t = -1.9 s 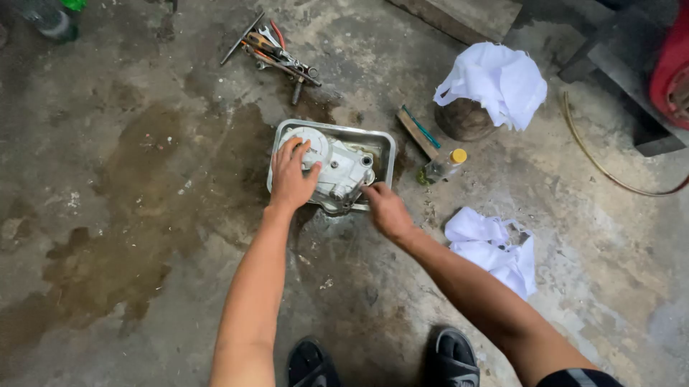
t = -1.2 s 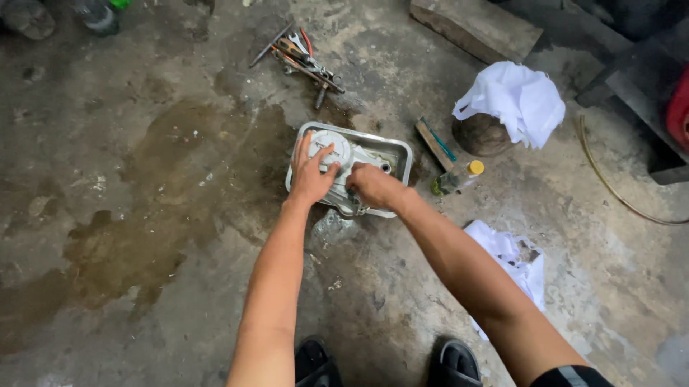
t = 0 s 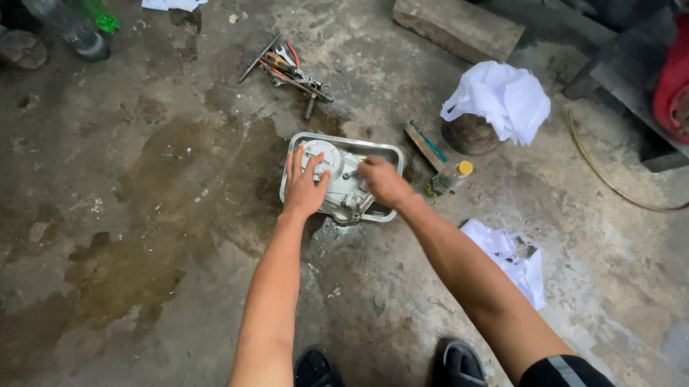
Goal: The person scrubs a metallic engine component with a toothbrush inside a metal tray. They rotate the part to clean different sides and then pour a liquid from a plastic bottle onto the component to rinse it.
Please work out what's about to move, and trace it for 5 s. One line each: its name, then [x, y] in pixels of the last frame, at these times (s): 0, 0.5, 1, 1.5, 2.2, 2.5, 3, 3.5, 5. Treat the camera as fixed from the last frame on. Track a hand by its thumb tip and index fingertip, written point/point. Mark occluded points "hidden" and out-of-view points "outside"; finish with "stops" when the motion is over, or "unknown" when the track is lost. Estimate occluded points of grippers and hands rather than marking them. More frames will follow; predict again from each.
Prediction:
small teal toothbrush: [361, 176] [357, 179] [373, 182] [364, 188] [355, 197] [370, 194] [370, 199] [401, 195] [368, 215]
left hand: [327, 174]/[322, 156] [329, 172]/[323, 156] [343, 178]/[323, 158] stops
right hand: [363, 178]/[356, 177] [359, 183]/[357, 179] [375, 182]/[373, 181] [366, 188]/[361, 184] [361, 201]/[350, 193] [374, 197]/[369, 186] [375, 203]/[369, 193] [396, 198]/[402, 189] [368, 206]/[369, 204]

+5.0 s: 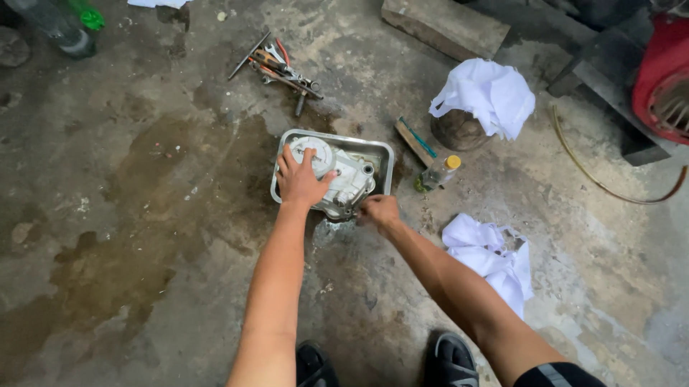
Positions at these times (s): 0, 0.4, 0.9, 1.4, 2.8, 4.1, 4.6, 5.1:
silver metal engine cover: [327, 175] [327, 175] [327, 177] [326, 174] [326, 176] [323, 171] [322, 166] [334, 163]
small teal toothbrush: [360, 213] [357, 211] [356, 214] [351, 218] [365, 205] [381, 201] [358, 190] [353, 192]
left hand: [333, 173]/[313, 157] [333, 172]/[313, 157] [334, 175]/[313, 157] [333, 174]/[313, 157] [333, 175]/[312, 155] [353, 183]/[303, 187] [324, 156]/[287, 165] [338, 146]/[298, 162]
right hand: [359, 204]/[360, 203] [350, 210]/[354, 204] [350, 217]/[355, 210] [342, 225]/[346, 219] [365, 204]/[367, 197] [373, 202]/[375, 196] [357, 196]/[358, 181] [356, 196]/[353, 188]

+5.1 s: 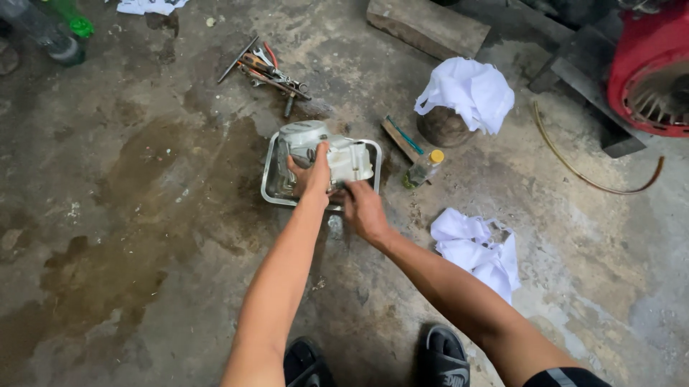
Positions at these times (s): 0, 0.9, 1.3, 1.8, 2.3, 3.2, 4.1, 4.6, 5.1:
silver metal engine cover: [323, 159] [307, 147] [305, 145] [309, 145] [307, 143] [313, 152] [320, 156] stops
small teal toothbrush: [342, 188] [334, 171] [333, 162] [334, 170] [338, 166] [348, 161] [358, 170] stops
left hand: [327, 142]/[288, 160] [288, 138]/[286, 175] [282, 141]/[291, 174] [289, 148]/[296, 173] [292, 143]/[301, 175] [299, 146]/[295, 169] [318, 148]/[292, 160] [321, 147]/[295, 156] [321, 142]/[294, 152]
right hand: [346, 192]/[343, 184] [335, 174]/[330, 162] [331, 163]/[331, 155] [330, 174]/[331, 168] [334, 170]/[339, 165] [350, 166]/[349, 162] [352, 174]/[355, 173] [367, 175]/[362, 176] [365, 175]/[364, 179]

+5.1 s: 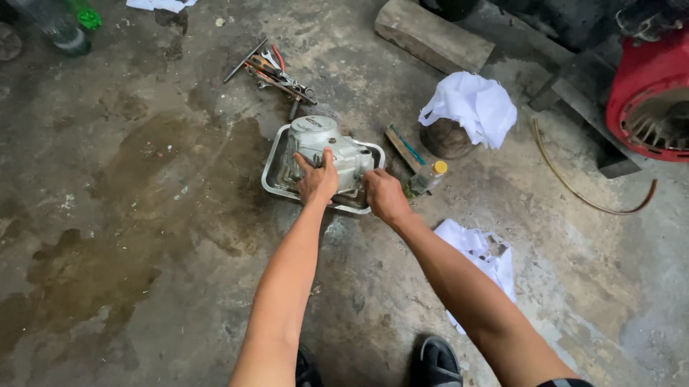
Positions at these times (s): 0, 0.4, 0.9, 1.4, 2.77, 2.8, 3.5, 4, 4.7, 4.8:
small teal toothbrush: [365, 176] [364, 171] [361, 179] [366, 168] [360, 169] [359, 166] [366, 163] [362, 163] [377, 181] [362, 185]
right hand: [368, 182]/[366, 186] [362, 171]/[365, 167] [361, 175]/[364, 174] [370, 175]/[367, 177] [363, 175]/[363, 176] [363, 173]/[364, 173] [370, 168]/[366, 161] [367, 174]/[358, 165] [378, 185]/[379, 179] [362, 192]/[361, 185]

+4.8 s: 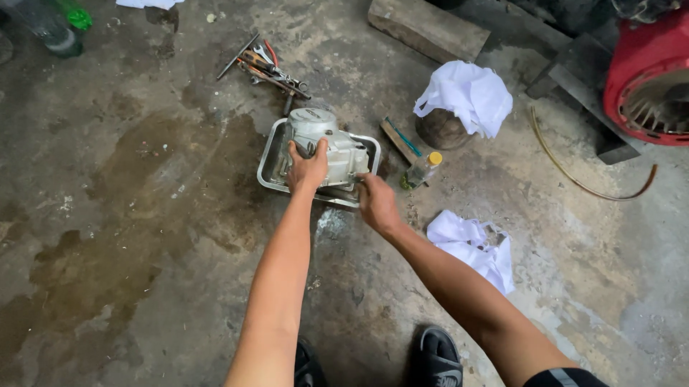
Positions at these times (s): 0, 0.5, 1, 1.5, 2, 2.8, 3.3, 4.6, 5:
small teal toothbrush: [357, 178] [374, 171] [372, 169] [365, 170] [352, 166] [351, 162] [354, 157] [354, 148] [361, 152]
left hand: [324, 137]/[291, 143] [326, 135]/[294, 145] [305, 137]/[300, 163] [336, 149]/[286, 161] [333, 142]/[289, 137] [328, 138]/[292, 136] [309, 155]/[294, 133] [335, 152]/[313, 128] [334, 152]/[312, 128]
right hand: [357, 185]/[356, 179] [370, 174]/[372, 168] [372, 167]/[373, 164] [361, 166]/[364, 162] [354, 172]/[349, 165] [352, 165]/[348, 164] [356, 161]/[355, 163] [353, 156]/[352, 141] [365, 156]/[358, 147]

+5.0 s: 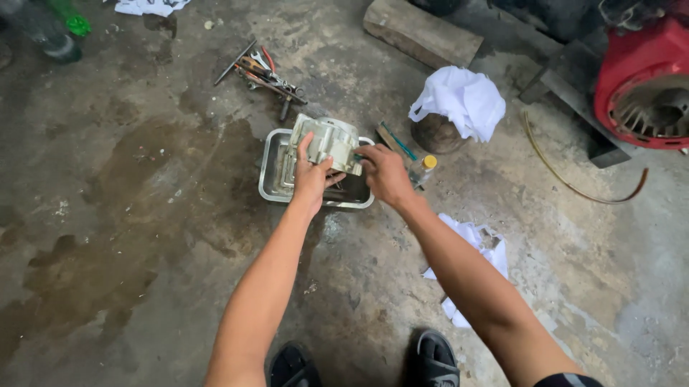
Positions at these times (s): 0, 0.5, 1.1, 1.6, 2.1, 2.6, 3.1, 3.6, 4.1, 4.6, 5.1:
silver metal engine cover: [325, 144] [323, 143] [323, 143] [322, 144] [321, 147] [309, 169] [303, 176] [300, 171] stops
small teal toothbrush: [357, 157] [352, 164] [361, 162] [355, 173] [342, 173] [362, 185] [364, 188] [318, 195] [323, 196] stops
left hand: [331, 158]/[309, 133] [326, 155]/[308, 132] [322, 155]/[308, 132] [325, 155]/[314, 134] [321, 158]/[308, 137] [291, 164]/[265, 170] [274, 176]/[259, 189] [273, 162]/[267, 187] stops
right hand: [362, 161]/[354, 153] [358, 168]/[353, 170] [364, 169]/[359, 153] [356, 181]/[353, 175] [343, 178]/[339, 171] [362, 190]/[360, 180] [363, 196]/[363, 184] [322, 204]/[313, 197] [322, 204]/[318, 201] [320, 205]/[317, 201] [324, 206]/[325, 202]

